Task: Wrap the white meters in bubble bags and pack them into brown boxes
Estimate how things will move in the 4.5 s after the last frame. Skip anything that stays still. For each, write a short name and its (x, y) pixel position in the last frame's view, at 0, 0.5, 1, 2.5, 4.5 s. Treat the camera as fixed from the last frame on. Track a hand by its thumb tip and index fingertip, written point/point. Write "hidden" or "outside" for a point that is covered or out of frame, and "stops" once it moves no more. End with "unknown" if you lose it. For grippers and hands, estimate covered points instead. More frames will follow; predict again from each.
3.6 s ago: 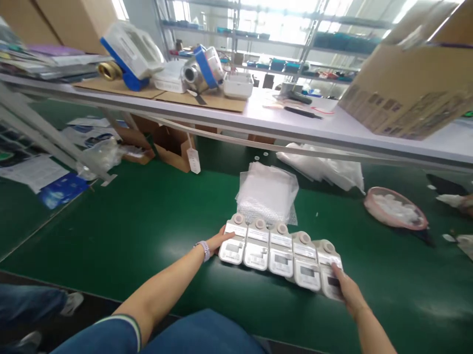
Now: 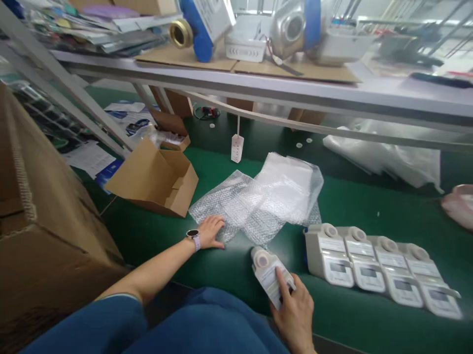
white meter with blue base: (272, 275) (270, 294) (288, 288) (235, 239) (166, 226)
small brown cardboard box: (157, 181) (157, 181) (157, 181) (157, 181) (155, 216)
clear bubble bag: (223, 205) (224, 204) (239, 227) (227, 224) (178, 223)
left hand: (222, 244)/(223, 228) (228, 231)/(228, 232) (261, 250)/(258, 251) (227, 274)/(233, 274) (134, 236)/(117, 213)
right hand: (280, 295)/(281, 269) (288, 316)/(277, 295) (297, 302)/(305, 283) (215, 254)/(208, 240) (166, 240)/(143, 222)

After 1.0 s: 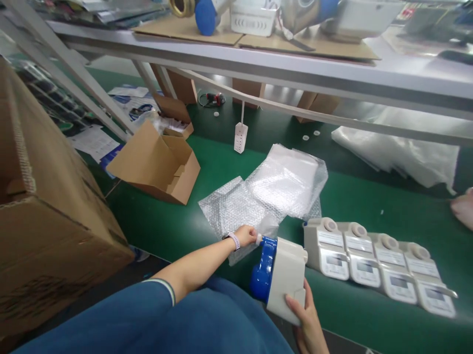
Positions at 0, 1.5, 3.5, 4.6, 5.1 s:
white meter with blue base: (281, 276) (180, 256) (35, 239) (67, 233) (83, 234)
small brown cardboard box: (159, 166) (159, 166) (155, 199) (161, 215) (161, 215)
clear bubble bag: (238, 216) (226, 211) (177, 208) (180, 225) (175, 223)
left hand: (258, 240)/(255, 240) (222, 257)/(228, 259) (134, 217)/(118, 194) (159, 210)/(164, 212) unknown
right hand: (288, 289)/(299, 272) (212, 239)/(206, 226) (163, 222)/(142, 203) (175, 222)/(175, 222) (175, 232)/(189, 215)

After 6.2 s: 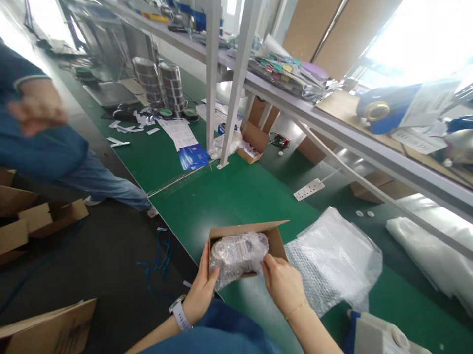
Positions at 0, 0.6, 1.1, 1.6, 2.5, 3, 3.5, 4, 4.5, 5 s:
white meter with blue base: (239, 254) (224, 234) (210, 170) stops
white meter with blue base: (377, 336) hidden hidden hidden outside outside outside outside outside outside
small brown cardboard box: (245, 250) (220, 230) (199, 185) (203, 174) stops
clear bubble bag: (238, 256) (224, 236) (207, 169) stops
clear bubble bag: (314, 280) (314, 280) (314, 280) (294, 249) (269, 212) stops
clear bubble bag: hidden hidden hidden hidden (337, 246) (337, 246) (337, 246) (339, 248) (321, 249) (315, 268)
left hand: (216, 265)/(206, 243) (212, 236)/(192, 225) (185, 181)/(183, 180) (217, 199)/(205, 189) (371, 316)/(355, 310) (370, 334)/(351, 315) (328, 263)/(326, 259) (346, 289)/(355, 294) (327, 280)/(315, 271) (335, 304)/(332, 306)
right hand: (264, 262)/(262, 268) (228, 217)/(233, 210) (257, 250)/(258, 237) unknown

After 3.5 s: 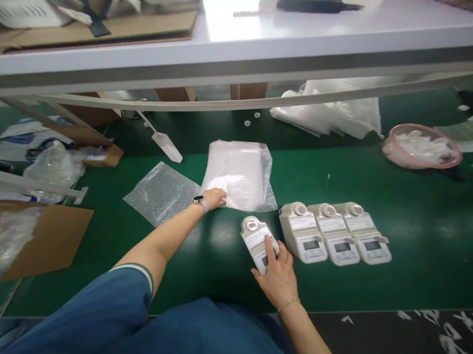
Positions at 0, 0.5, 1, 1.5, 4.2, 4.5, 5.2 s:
white meter with blue base: (260, 245) (227, 263) (227, 271) (228, 297) (191, 291) (208, 287) (240, 279)
clear bubble bag: (162, 195) (162, 195) (162, 195) (162, 195) (162, 195) (162, 195) (228, 178)
clear bubble bag: (236, 175) (235, 177) (218, 192) (220, 214) (236, 264) (245, 266) (265, 270)
left hand: (226, 201)/(225, 197) (244, 211)/(252, 208) (222, 220)/(214, 220) (231, 236)/(236, 236) (223, 276)/(213, 251) (199, 256)/(196, 233) (213, 197)/(224, 195)
right hand: (259, 266)/(268, 237) (254, 276)/(265, 246) (254, 275)/(262, 246) (267, 295)/(279, 265) unknown

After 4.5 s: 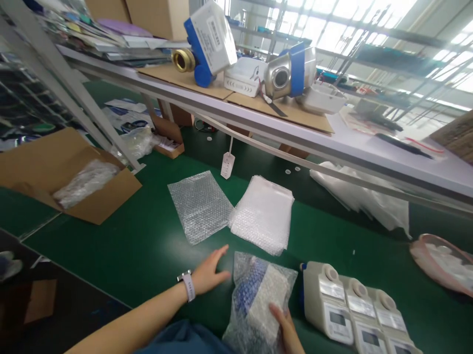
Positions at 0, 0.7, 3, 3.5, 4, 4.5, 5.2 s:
white meter with blue base: (256, 299) (270, 315) (245, 295) (263, 330) (273, 319) (277, 312) (273, 289)
clear bubble bag: (200, 206) (271, 211) (270, 216) stops
clear bubble bag: (259, 309) (279, 324) (245, 298) (270, 346) (273, 332) (280, 328) (279, 321)
left hand: (227, 274)/(226, 248) (259, 224)/(267, 226) (187, 308)/(188, 295) (215, 289)/(214, 277) (251, 319)/(250, 295) (276, 325)/(264, 297) (273, 276)/(266, 268)

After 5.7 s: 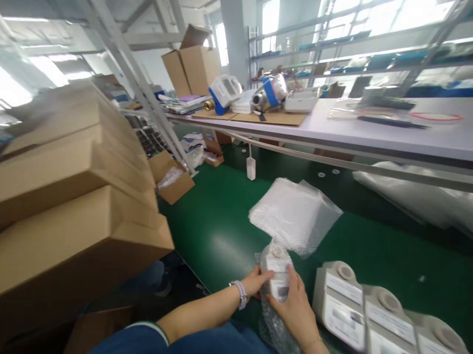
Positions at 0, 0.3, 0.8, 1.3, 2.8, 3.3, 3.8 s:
white meter with blue base: (277, 273) (274, 274) (292, 340) (296, 337) (288, 329) (292, 310) (297, 291)
small brown cardboard box: hidden hidden hidden hidden (328, 244) (225, 225) (238, 228)
clear bubble bag: (279, 287) (273, 281) (291, 339) (295, 338) (282, 329) (292, 306) (302, 282)
left hand: (273, 272)/(270, 270) (266, 280)/(266, 275) (273, 327)/(271, 326) (281, 343)/(277, 330) (293, 309)/(295, 304) (247, 253)/(248, 238) (212, 218)/(212, 213)
right hand: (273, 291)/(290, 266) (274, 299)/(282, 269) outside/(311, 329) outside/(310, 326) outside/(303, 311) unknown

